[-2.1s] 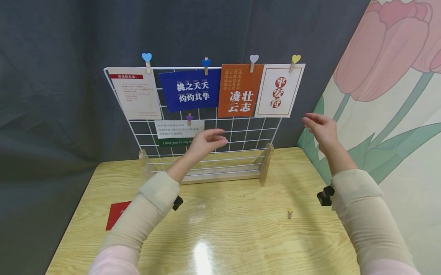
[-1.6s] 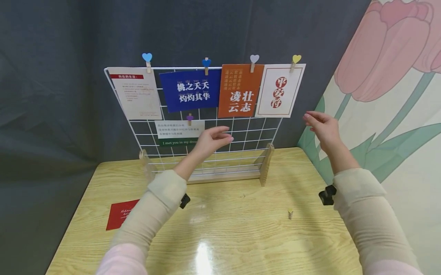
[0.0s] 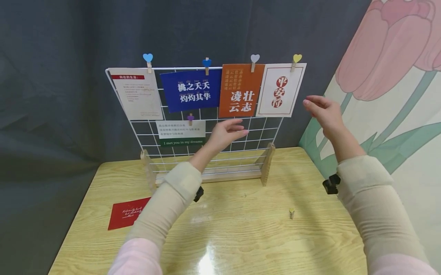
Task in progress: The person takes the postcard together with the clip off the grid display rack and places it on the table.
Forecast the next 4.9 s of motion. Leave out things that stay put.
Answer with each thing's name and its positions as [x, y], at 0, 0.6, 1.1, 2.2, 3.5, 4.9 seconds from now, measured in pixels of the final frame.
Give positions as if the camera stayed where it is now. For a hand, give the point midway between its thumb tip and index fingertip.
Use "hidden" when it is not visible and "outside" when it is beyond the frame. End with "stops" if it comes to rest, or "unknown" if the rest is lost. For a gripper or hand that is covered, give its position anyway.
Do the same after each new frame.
left hand: [250, 126] [252, 124] [255, 121] [262, 117] [267, 113] [266, 115]
right hand: [309, 100] [309, 89] [308, 81] [302, 63] [299, 54] [296, 57]

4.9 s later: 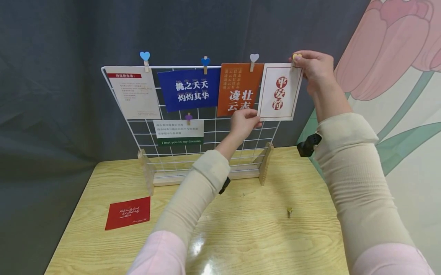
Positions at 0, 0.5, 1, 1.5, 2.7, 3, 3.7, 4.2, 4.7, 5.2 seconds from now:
white postcard with red Chinese characters: [280, 92] [279, 95] [276, 97] [276, 100] [268, 107] [268, 107] [266, 114] [261, 119] [256, 126] [253, 133]
wooden clip with yellow heart: [295, 60] [295, 60] [298, 57] [300, 55] [306, 61] [307, 64] [309, 72] [309, 86] [307, 98] [302, 107]
left hand: [265, 115] [263, 117] [260, 119] [260, 121] [254, 128] [254, 129] [252, 135] [249, 140] [245, 146] [242, 153]
right hand: [296, 57] [295, 56] [300, 50] [304, 48] [311, 55] [312, 58] [315, 66] [314, 80] [312, 92] [307, 101]

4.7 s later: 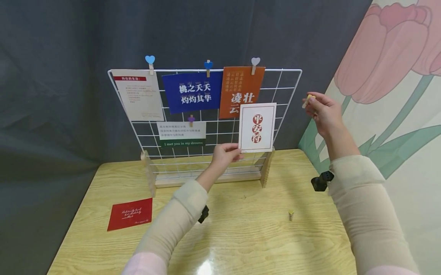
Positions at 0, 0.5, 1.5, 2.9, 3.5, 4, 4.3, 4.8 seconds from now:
white postcard with red Chinese characters: [257, 128] [254, 134] [247, 145] [235, 162] [232, 168] [228, 172] [224, 175] [216, 181]
wooden clip with yellow heart: [307, 101] [303, 109] [298, 125] [296, 144] [297, 153] [295, 159] [295, 162] [296, 169]
left hand: [246, 148] [244, 154] [238, 165] [228, 180] [225, 186] [221, 190] [218, 193] [210, 198]
right hand: [312, 95] [307, 104] [303, 121] [302, 139] [302, 148] [301, 154] [300, 157] [300, 164]

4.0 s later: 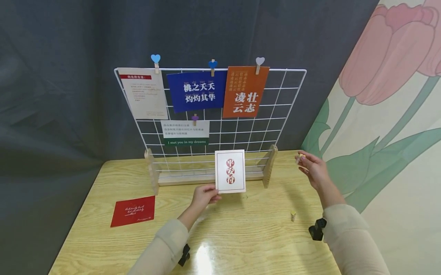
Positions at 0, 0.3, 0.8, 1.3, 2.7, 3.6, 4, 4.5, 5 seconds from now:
white postcard with red Chinese characters: [230, 171] [227, 174] [219, 180] [214, 183] [201, 190] [188, 196] [183, 199] [179, 201] [175, 202]
wooden clip with yellow heart: [298, 159] [297, 162] [298, 169] [299, 173] [300, 186] [301, 192] [302, 196] [304, 201] [306, 207]
left hand: [223, 189] [220, 192] [212, 197] [208, 200] [195, 208] [183, 215] [178, 218] [174, 219] [170, 221]
right hand: [304, 155] [303, 158] [303, 164] [304, 169] [305, 181] [306, 187] [308, 191] [311, 196] [313, 202]

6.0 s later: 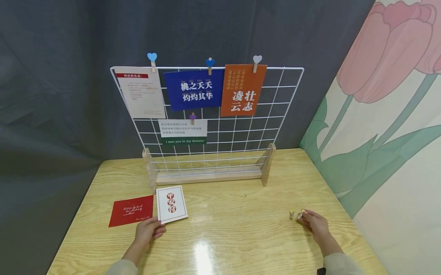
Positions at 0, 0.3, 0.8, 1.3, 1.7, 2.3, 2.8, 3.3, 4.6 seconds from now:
left hand: [165, 220] [165, 220] [161, 221] [160, 220] [158, 220] [154, 220] [153, 221] [153, 220] [152, 211]
right hand: [305, 211] [303, 212] [305, 216] [305, 216] [306, 216] [307, 215] [310, 215] [312, 212] [310, 203]

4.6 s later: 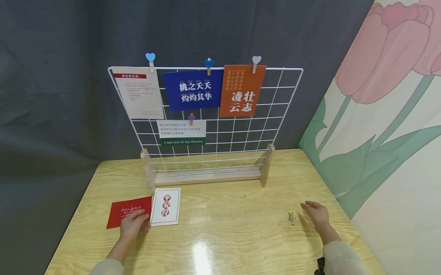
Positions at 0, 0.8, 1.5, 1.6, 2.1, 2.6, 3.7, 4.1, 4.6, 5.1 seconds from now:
left hand: [150, 212] [153, 206] [153, 201] [154, 201] [154, 197] [155, 192] [158, 182] [159, 179] [160, 177] [159, 175]
right hand: [309, 203] [310, 196] [309, 189] [308, 187] [305, 182] [306, 177] [304, 165] [303, 162] [301, 159] [299, 155]

